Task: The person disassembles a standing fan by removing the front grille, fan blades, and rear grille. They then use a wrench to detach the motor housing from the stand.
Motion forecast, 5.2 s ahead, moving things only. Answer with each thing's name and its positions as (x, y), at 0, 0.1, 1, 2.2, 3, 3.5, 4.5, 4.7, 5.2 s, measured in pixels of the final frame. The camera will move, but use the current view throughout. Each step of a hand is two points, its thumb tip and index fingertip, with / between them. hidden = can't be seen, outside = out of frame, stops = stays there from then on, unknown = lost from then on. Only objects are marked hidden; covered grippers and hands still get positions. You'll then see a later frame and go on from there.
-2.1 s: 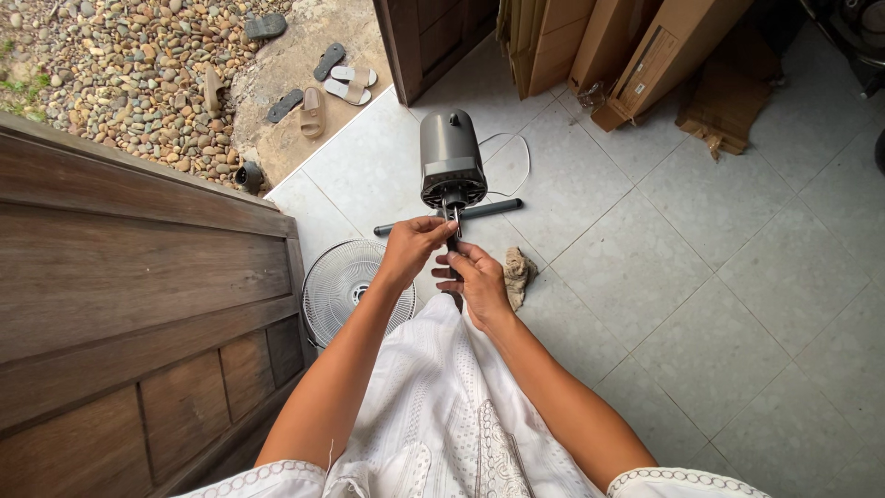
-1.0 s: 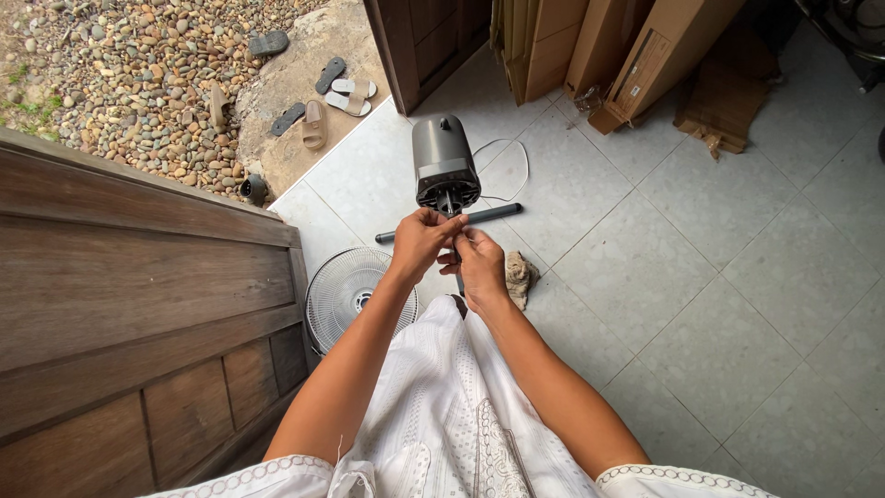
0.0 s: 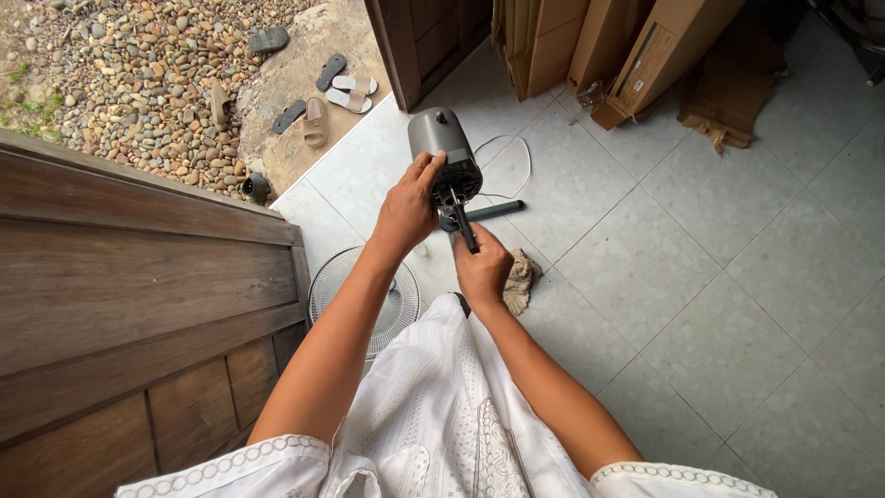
left hand: (435, 199)/(441, 153) (430, 197)/(440, 152) (466, 214)/(452, 237) (440, 219)/(438, 166) (460, 212)/(447, 216) (461, 211)/(446, 213) (463, 211)/(443, 213) (471, 216)/(443, 218) (470, 219)/(444, 218)

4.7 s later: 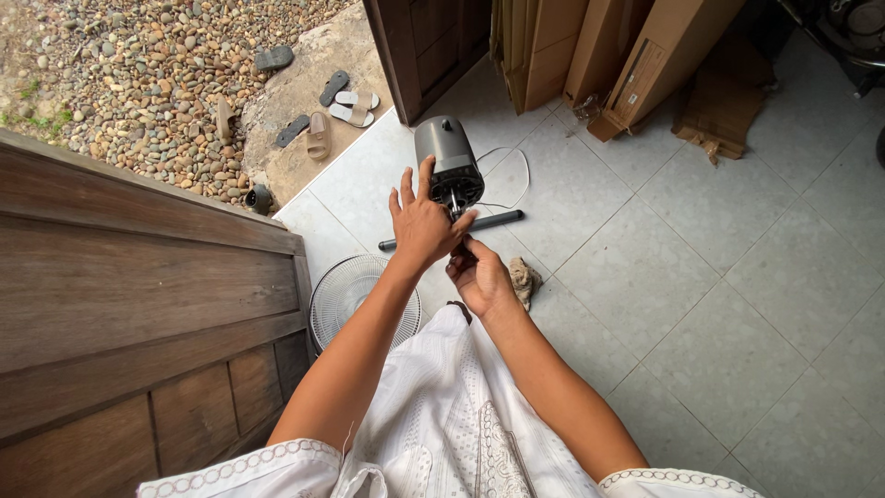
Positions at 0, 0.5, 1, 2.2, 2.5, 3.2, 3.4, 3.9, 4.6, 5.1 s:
left hand: (471, 218)/(444, 222) (470, 221)/(445, 221) (461, 219)/(446, 218) (449, 211)/(447, 209) (440, 211)/(437, 202) stops
right hand: (467, 236)/(460, 239) (466, 239)/(461, 237) (461, 242)/(458, 242) (472, 254)/(466, 251) (477, 250)/(473, 248) (481, 246)/(477, 245) (479, 246)/(475, 245) (481, 248)/(476, 245) (475, 244)/(481, 237) (473, 227)/(471, 232)

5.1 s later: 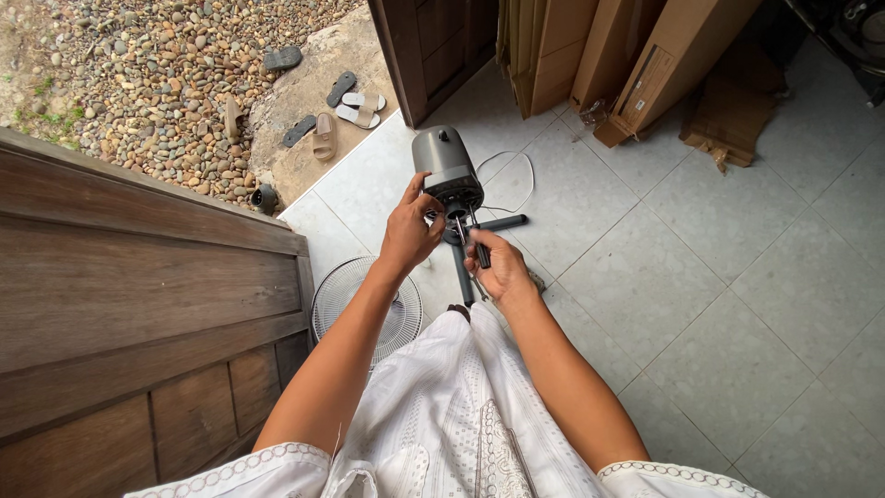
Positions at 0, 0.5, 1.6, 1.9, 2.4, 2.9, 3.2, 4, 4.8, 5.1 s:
left hand: (441, 217)/(439, 211) (440, 218)/(438, 213) (434, 199)/(422, 175) (427, 187)/(421, 170) (427, 188)/(423, 174) (434, 193)/(427, 177) stops
right hand: (476, 229)/(474, 234) (483, 227)/(474, 233) (481, 221)/(475, 226) (477, 222)/(472, 220) (481, 219)/(472, 226) (475, 225)/(476, 228) (478, 224)/(473, 217) stops

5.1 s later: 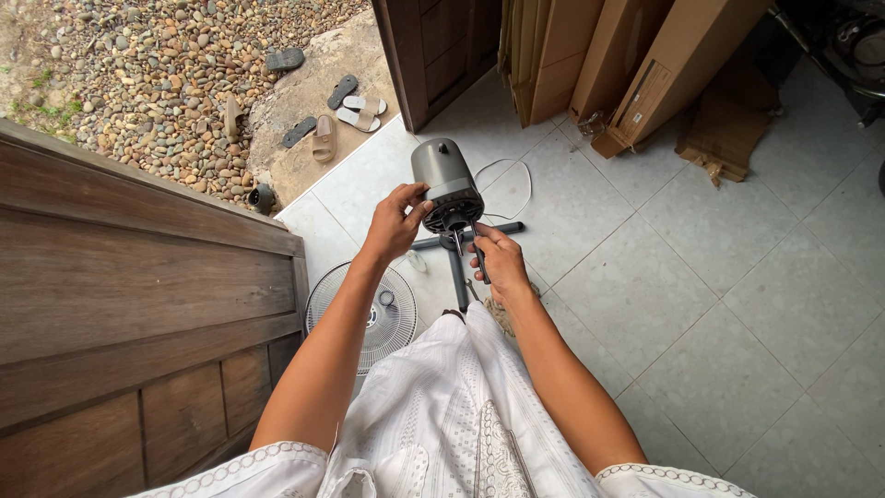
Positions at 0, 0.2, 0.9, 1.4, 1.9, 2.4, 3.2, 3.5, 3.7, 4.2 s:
black-handled screwdriver: (480, 256) (480, 256) (502, 221) (482, 243) (500, 212) (487, 213) (447, 148) (439, 141) stops
left hand: (431, 203)/(426, 189) (431, 203)/(426, 187) (431, 208)/(422, 188) (432, 231)/(435, 235) (424, 232)/(423, 208) (423, 226)/(425, 214) (464, 194)/(414, 154) stops
right hand: (477, 239)/(472, 226) (477, 240)/(471, 228) (493, 215)/(491, 219) (473, 235)/(473, 228) (470, 205)/(496, 194) (446, 189)/(471, 201) (422, 153)/(447, 154) (428, 147)/(442, 143) stops

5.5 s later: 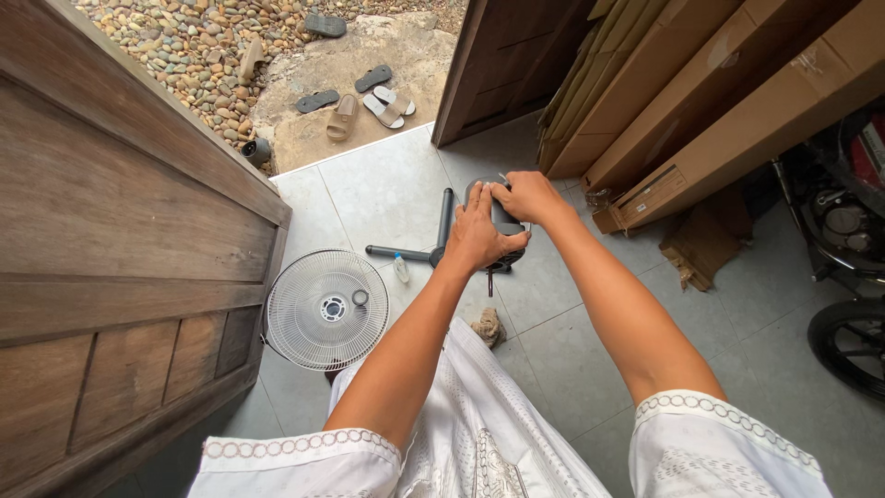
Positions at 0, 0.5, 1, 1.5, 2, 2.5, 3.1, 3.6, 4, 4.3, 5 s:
black-handled screwdriver: (513, 190) (516, 187) (516, 194) (533, 201) (555, 268) (533, 289) (528, 294) (522, 292) (535, 284) (511, 294) (503, 294)
grey fan motor housing: (496, 223) (495, 218) (491, 212) (495, 212) (512, 216) (523, 226) stops
left hand: (527, 240)/(485, 187) (524, 242)/(482, 185) (525, 242)/(484, 183) (527, 238)/(483, 184) (506, 236)/(501, 216) (511, 232)/(495, 203) (485, 252)/(467, 241) (480, 254)/(464, 243) (484, 251)/(472, 256) (512, 267)/(504, 279) (508, 259)/(497, 271)
right hand: (494, 186)/(511, 193) (502, 178)/(515, 188) (505, 177)/(517, 191) (507, 173)/(516, 187) (555, 237)/(545, 232) (528, 264)/(529, 249) (519, 266)/(524, 256) (527, 275)/(518, 267) (532, 276)/(528, 265) (506, 282)/(506, 277) (512, 306)/(502, 304)

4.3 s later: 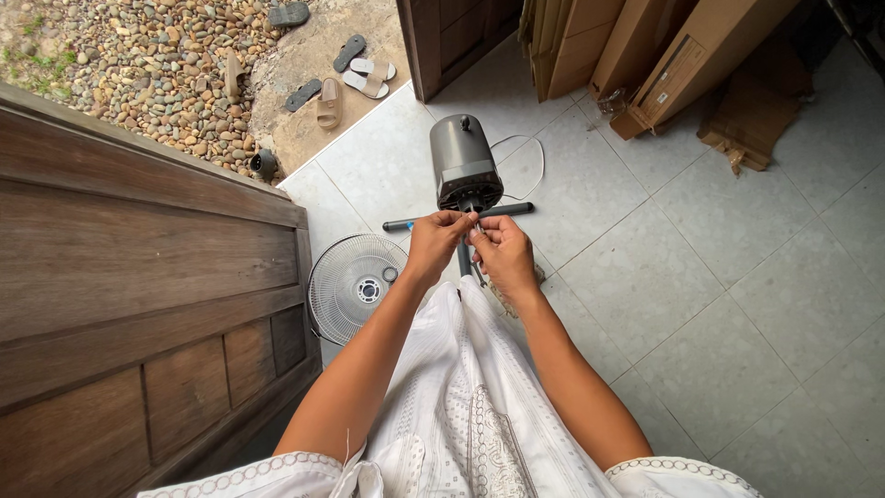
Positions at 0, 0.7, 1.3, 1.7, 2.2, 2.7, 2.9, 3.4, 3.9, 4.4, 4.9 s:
black-handled screwdriver: (484, 241) (479, 242) (478, 242) (479, 240) (477, 239) (479, 239) (478, 235) (470, 240) (468, 242) stops
left hand: (475, 212)/(474, 227) (472, 205)/(468, 221) (471, 204)/(465, 220) (478, 210)/(466, 229) (477, 210)/(465, 230) (472, 208)/(470, 225) (482, 212)/(463, 230) (477, 205)/(469, 222) (471, 228)/(470, 237) (464, 229)/(457, 232) (463, 225)/(458, 231)
right hand: (473, 230)/(475, 224) (489, 252)/(482, 253) (487, 249)/(479, 250) (485, 247)/(480, 248) (484, 247)/(480, 249) (492, 242)/(480, 253) (484, 243)/(481, 246) (478, 241)/(477, 244) (467, 261)/(474, 254) (459, 257)/(462, 255) (456, 257)/(463, 255)

